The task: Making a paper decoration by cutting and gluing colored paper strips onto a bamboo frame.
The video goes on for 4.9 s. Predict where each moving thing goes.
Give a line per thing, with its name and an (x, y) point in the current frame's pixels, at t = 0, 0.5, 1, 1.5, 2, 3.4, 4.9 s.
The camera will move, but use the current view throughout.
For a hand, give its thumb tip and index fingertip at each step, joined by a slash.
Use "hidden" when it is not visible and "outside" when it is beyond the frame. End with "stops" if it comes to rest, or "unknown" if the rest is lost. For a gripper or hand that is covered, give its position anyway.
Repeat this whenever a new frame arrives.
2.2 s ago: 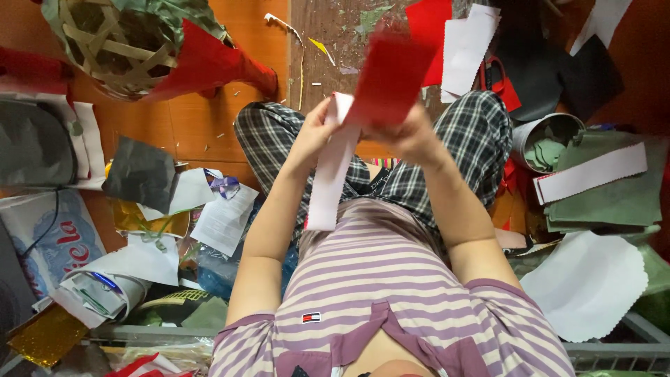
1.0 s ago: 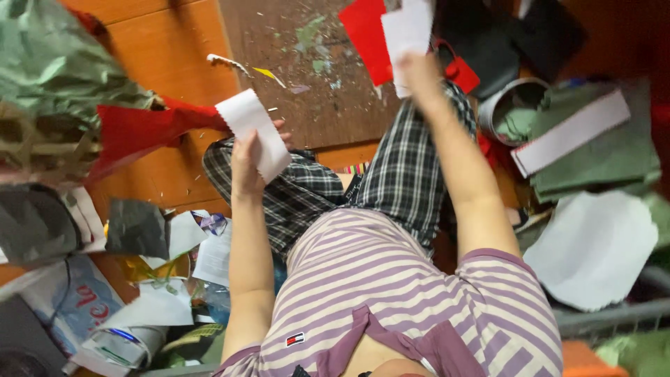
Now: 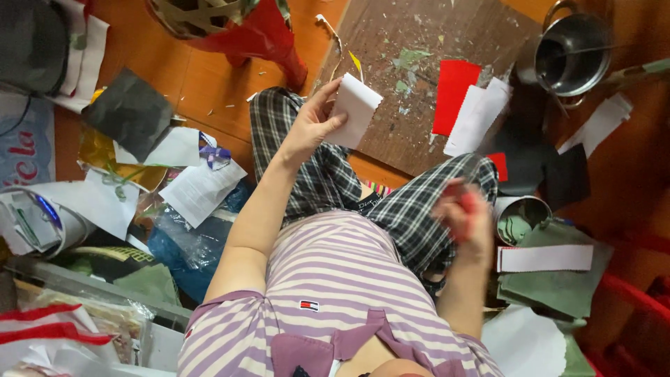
long red-and-white serrated paper strips: (353, 111) (349, 129) (366, 152) (364, 145) (338, 145) (335, 142) (395, 107)
red-handled scissors: (459, 204) (406, 197) (411, 183) (409, 175) (380, 206) (430, 89) (430, 89)
left hand: (345, 117)/(343, 79) (339, 132)/(339, 94) (354, 160)/(374, 131) (347, 144)/(348, 135) (344, 132)/(355, 115) (343, 127)/(348, 111) (322, 117)/(329, 117)
right hand: (445, 203)/(448, 186) (414, 223)/(381, 205) (415, 193)/(392, 191) (387, 162)/(402, 152) (357, 220)/(355, 197) (381, 114)/(403, 96) (460, 74)/(470, 74)

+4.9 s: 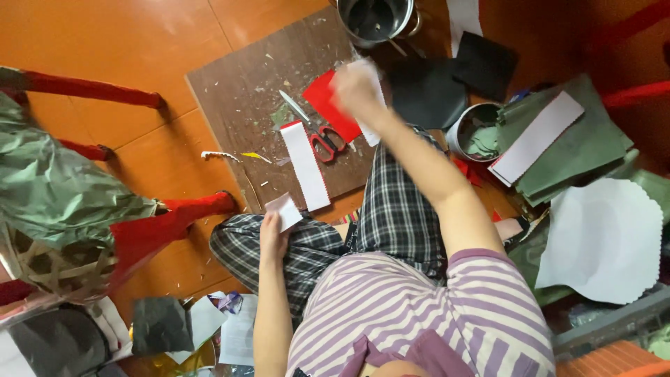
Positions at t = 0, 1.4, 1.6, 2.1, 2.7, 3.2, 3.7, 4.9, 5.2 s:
small red-and-white paper piece: (284, 212) (285, 173) (286, 175) (273, 177) (263, 173) (264, 174) (261, 178) (197, 169) (198, 168)
wooden glue brush: hidden (299, 192) (305, 173) (304, 176) (305, 181) (311, 190) (391, 61) (441, 29) (441, 29)
left hand: (277, 208)/(284, 202) (280, 189)/(268, 167) (283, 194)/(268, 168) (272, 201)/(253, 165) (260, 193)/(245, 164) (244, 190)/(244, 169) (237, 196)/(240, 176) (203, 190)/(137, 198) (199, 190)/(138, 196)
right hand: (335, 97)/(342, 90) (338, 197)/(324, 188) (342, 187)/(330, 179) (339, 193)/(327, 184) (344, 202)/(328, 193) (347, 209)/(334, 200) (397, 94)/(386, 84) (196, 165)/(188, 162) (191, 169)/(187, 167)

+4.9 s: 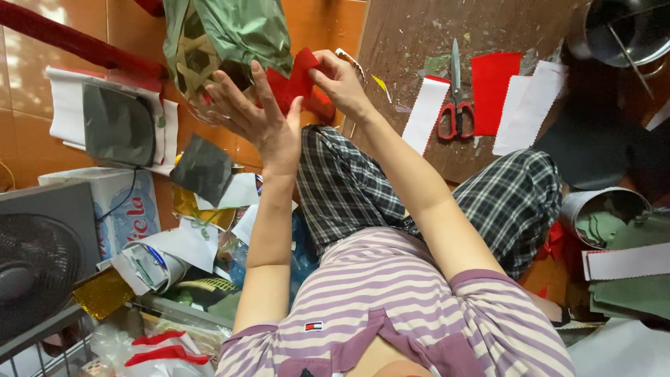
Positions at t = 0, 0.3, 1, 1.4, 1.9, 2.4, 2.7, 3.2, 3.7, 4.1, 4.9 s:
small red-and-white paper piece: (300, 75) (301, 75) (299, 84) (294, 86) (295, 89) (296, 85) (290, 86) hidden hidden hidden hidden
paper-covered bamboo frame: (228, 52) (228, 52) (228, 52) (228, 52) (228, 52) (228, 52) (228, 52) (228, 52) (224, 94) (210, 68) (213, 83)
left hand: (305, 98)/(257, 70) (300, 96)/(258, 69) (296, 91)/(259, 71) (297, 92)/(260, 72) (291, 90)/(261, 69) (286, 89)/(260, 67) (207, 137)/(178, 126) (268, 150)/(256, 141) (266, 132)/(255, 122) (252, 122)/(246, 116) (238, 109)/(234, 100)
right hand: (309, 70)/(302, 63) (302, 71)/(298, 68) (307, 65)/(306, 53) (305, 104)/(295, 62) (303, 112)/(296, 59) (302, 78)/(292, 56) (356, 87)/(349, 83) (350, 145)/(351, 138) (295, 146)/(299, 122) (294, 144)/(291, 131) (297, 141)/(293, 119)

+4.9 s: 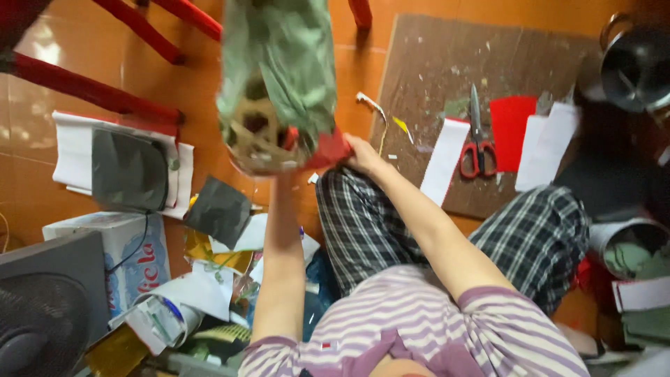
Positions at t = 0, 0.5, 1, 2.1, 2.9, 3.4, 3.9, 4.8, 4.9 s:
red-handled scissors: (476, 139) (476, 139) (476, 139) (476, 139) (476, 139) (481, 104) (475, 93) (504, 118) (564, 132)
paper-covered bamboo frame: (278, 99) (254, 110) (279, 74) stops
left hand: (287, 127)/(283, 120) (298, 142)/(294, 136) (238, 130)/(238, 128) (418, 145)/(432, 141) (438, 178)/(420, 163) (439, 188)/(422, 170) (432, 193)/(415, 175) (424, 189)/(405, 173) (424, 188)/(405, 172)
right hand: (336, 158)/(334, 138) (365, 165)/(366, 135) (410, 154)/(412, 143) (444, 161)/(448, 151) (443, 159)/(448, 155) (453, 136)/(470, 126) (460, 107)/(472, 108) (499, 136)/(522, 105) (551, 134)/(589, 117)

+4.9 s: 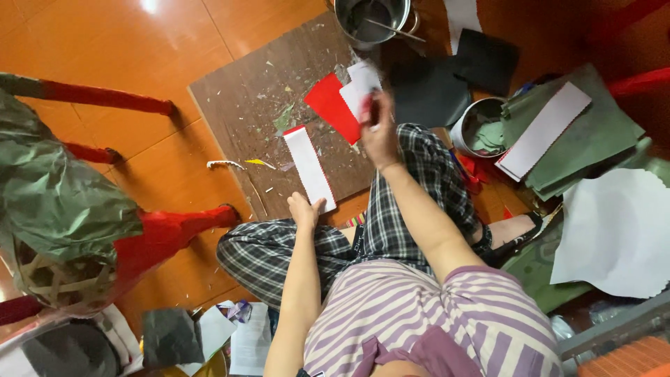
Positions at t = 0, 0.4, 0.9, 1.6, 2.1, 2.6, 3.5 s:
long red-and-white serrated paper strips: (309, 170) (309, 170) (309, 170) (295, 163) (292, 171) (297, 164) (296, 165)
red-handled scissors: (368, 107) (407, 67) (400, 80) stops
wooden glue brush: (396, 30) (396, 30) (389, 28) (330, 122) (283, 157) (305, 217) (288, 150)
left hand: (324, 199)/(301, 196) (324, 198)/(301, 196) (326, 202)/(304, 199) (309, 186)/(303, 182) (315, 194)/(318, 186) (309, 181)/(318, 179) (309, 188)/(318, 182)
right hand: (365, 112)/(378, 85) (409, 68)/(413, 61) (406, 30)/(400, 27) (370, 137)/(365, 136) (326, 169)/(313, 156) (347, 227)/(341, 221) (313, 160)/(307, 152)

